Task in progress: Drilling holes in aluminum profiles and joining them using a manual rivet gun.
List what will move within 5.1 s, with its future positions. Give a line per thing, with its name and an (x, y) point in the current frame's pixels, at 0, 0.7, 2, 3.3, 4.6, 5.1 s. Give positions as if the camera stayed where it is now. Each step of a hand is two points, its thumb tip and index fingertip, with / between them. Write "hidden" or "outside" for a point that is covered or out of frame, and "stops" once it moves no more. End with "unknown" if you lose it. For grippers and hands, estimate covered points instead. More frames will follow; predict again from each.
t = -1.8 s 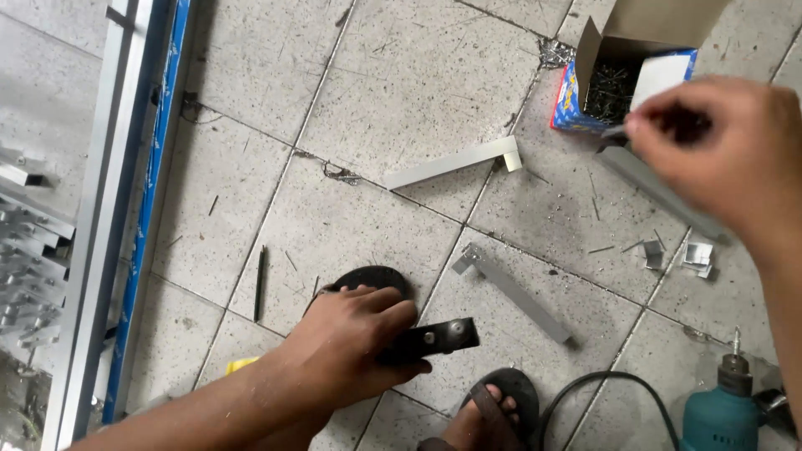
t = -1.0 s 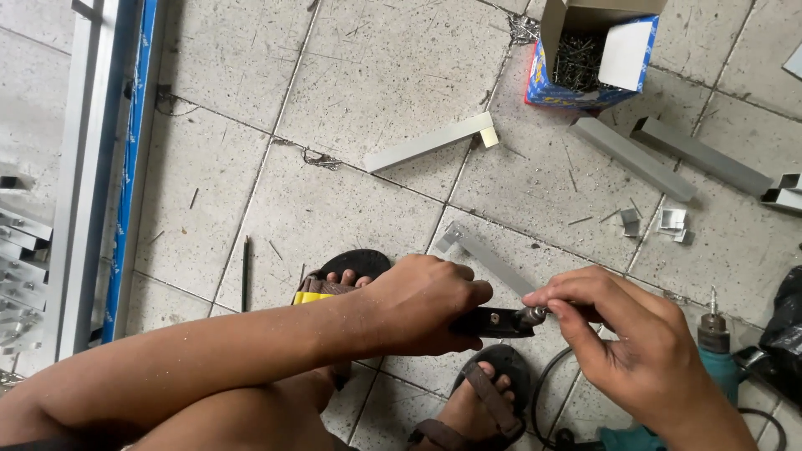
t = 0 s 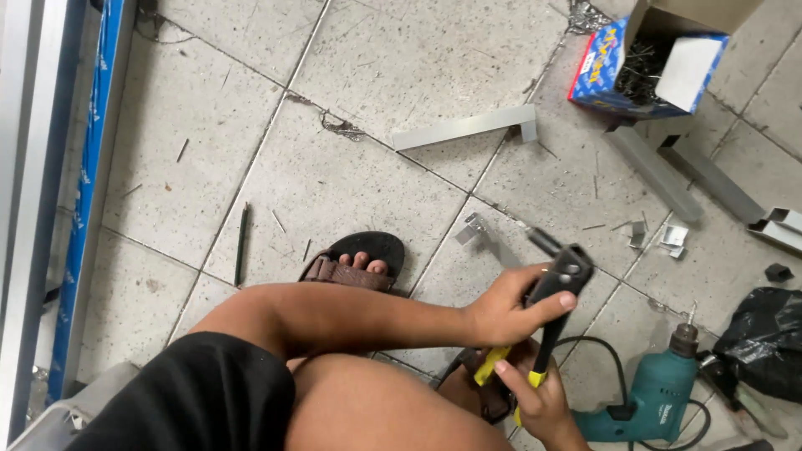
black rivet gun with yellow handles: (546, 313) (507, 301) (499, 307) (631, 403) (620, 289) (620, 289)
short aluminum tube with bracket: (501, 251) (501, 251) (501, 251) hidden (536, 298) (588, 270)
left hand: (565, 305)/(561, 301) (521, 262)/(521, 289) (513, 249)/(518, 297) outside/(618, 399) (486, 289)/(498, 278) (501, 171)/(522, 126)
right hand: (504, 368)/(496, 347) (506, 358)/(525, 357) (482, 358)/(498, 368) (622, 425)/(606, 417) (515, 307)/(520, 291) (547, 282)/(576, 256)

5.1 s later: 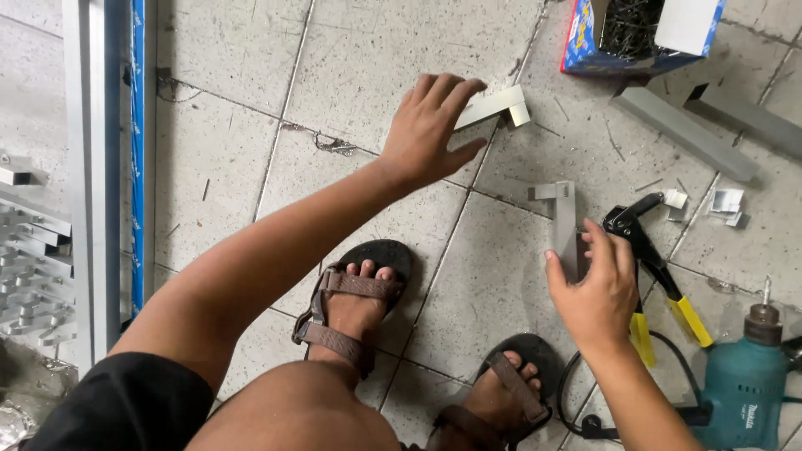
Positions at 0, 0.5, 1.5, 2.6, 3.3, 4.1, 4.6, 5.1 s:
short aluminum tube with bracket: (470, 114) (456, 252) (492, 233) (437, 231) (437, 216) stops
small aluminum angle bracket: (674, 199) (688, 195) (573, 247) (513, 251) stops
left hand: (479, 138)/(481, 84) (462, 264)/(484, 235) (514, 220)/(533, 205) (505, 256)/(507, 249) (505, 249)/(502, 247) stops
right hand: (556, 256)/(587, 222) (696, 209)/(702, 197) (584, 251)/(579, 240) (523, 257)/(525, 244) (518, 258)/(517, 253) stops

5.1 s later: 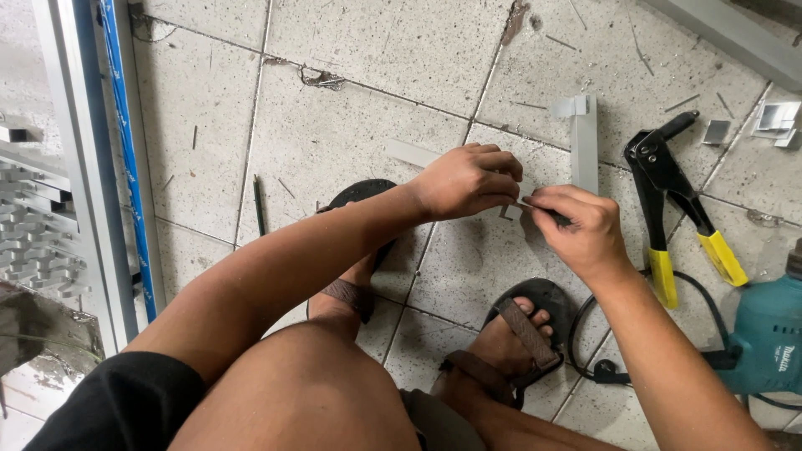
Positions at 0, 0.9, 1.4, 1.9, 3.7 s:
teal electric drill: (771, 335) (771, 335) (771, 335) (771, 335) (701, 342)
right hand: (536, 207)/(532, 204) (531, 206)/(533, 203) (531, 205)/(530, 201) (653, 231)/(667, 212) (701, 405)/(759, 326)

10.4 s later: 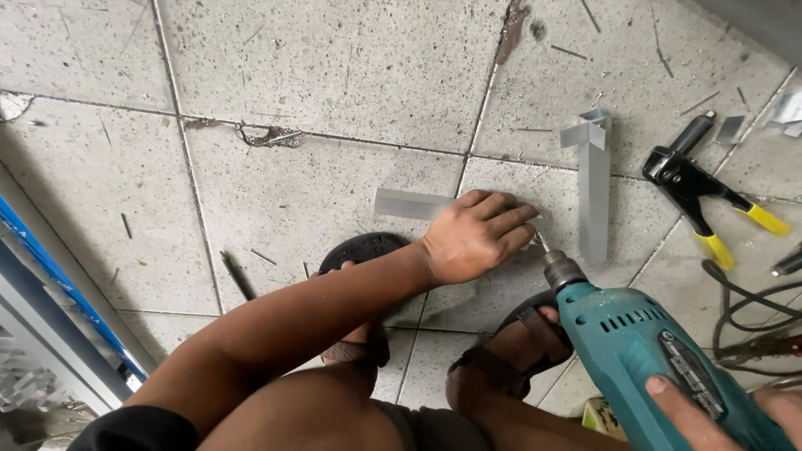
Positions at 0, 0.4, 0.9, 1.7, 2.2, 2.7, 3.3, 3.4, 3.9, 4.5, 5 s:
black rivet gun with yellow handles: (697, 194) (697, 194) (697, 194) (697, 194) (697, 194) (697, 194) (697, 194) (697, 194) (788, 176) (388, 330) (546, 324)
teal electric drill: (645, 363) (645, 363) (654, 363) (657, 362) (742, 354) outside (722, 311) (737, 298) stops
short aluminum tube with bracket: (445, 209) (447, 208) (448, 209) (447, 209) (449, 211) (454, 217) (486, 206) stops
small aluminum angle bracket: hidden hidden hidden hidden hidden (546, 225) (569, 213) stops
left hand: (533, 234)/(525, 229) (532, 233)/(530, 228) (524, 238)/(533, 223) (523, 238)/(533, 222) (540, 238)/(527, 232) (539, 232)/(537, 222) (555, 252)/(582, 201) (561, 257)/(584, 201) (600, 304)/(593, 259) (486, 338)/(483, 293) (599, 348)/(579, 283)
right hand: (688, 438)/(657, 388) (682, 435)/(647, 382) (680, 438)/(635, 382) (690, 419)/(638, 368) unknown

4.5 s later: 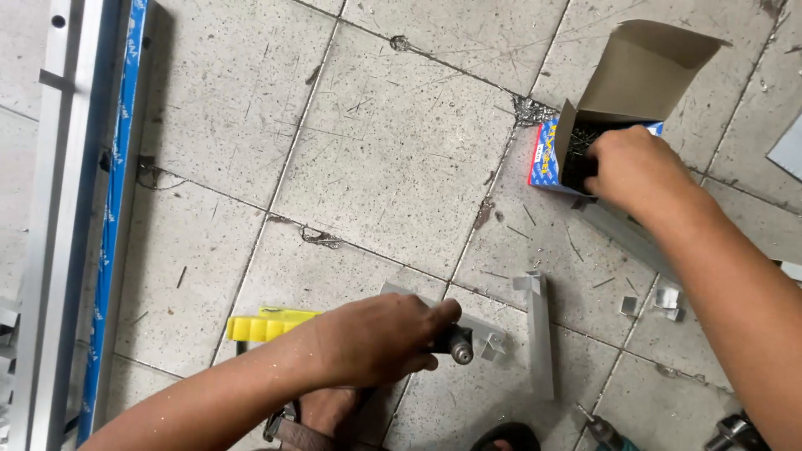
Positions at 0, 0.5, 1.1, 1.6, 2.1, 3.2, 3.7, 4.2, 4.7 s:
black rivet gun with yellow handles: (376, 336) (471, 374) (491, 419) (510, 403) (619, 395) (548, 407) (547, 389) (550, 402) (554, 418)
short aluminum tube with bracket: (445, 318) (445, 318) (445, 318) (445, 318) (445, 318) (423, 301) (440, 304) (447, 296) (459, 307)
blind rivet: hidden (631, 170) (590, 405) (578, 355) (594, 284) (498, 332) hidden hidden hidden
left hand: (433, 364)/(437, 332) (506, 409)/(498, 362) (541, 444)/(526, 392) (559, 413)/(549, 372) (673, 389)/(668, 368) (485, 339)/(490, 330) (508, 410)/(560, 350) (514, 387)/(537, 380) (519, 390)/(545, 381)
right hand: (601, 185)/(598, 170) (654, 169)/(644, 154) (613, 403)/(604, 387) (601, 434)/(600, 345) outside/(539, 415) outside/(564, 448) (556, 433)/(563, 450) outside outside

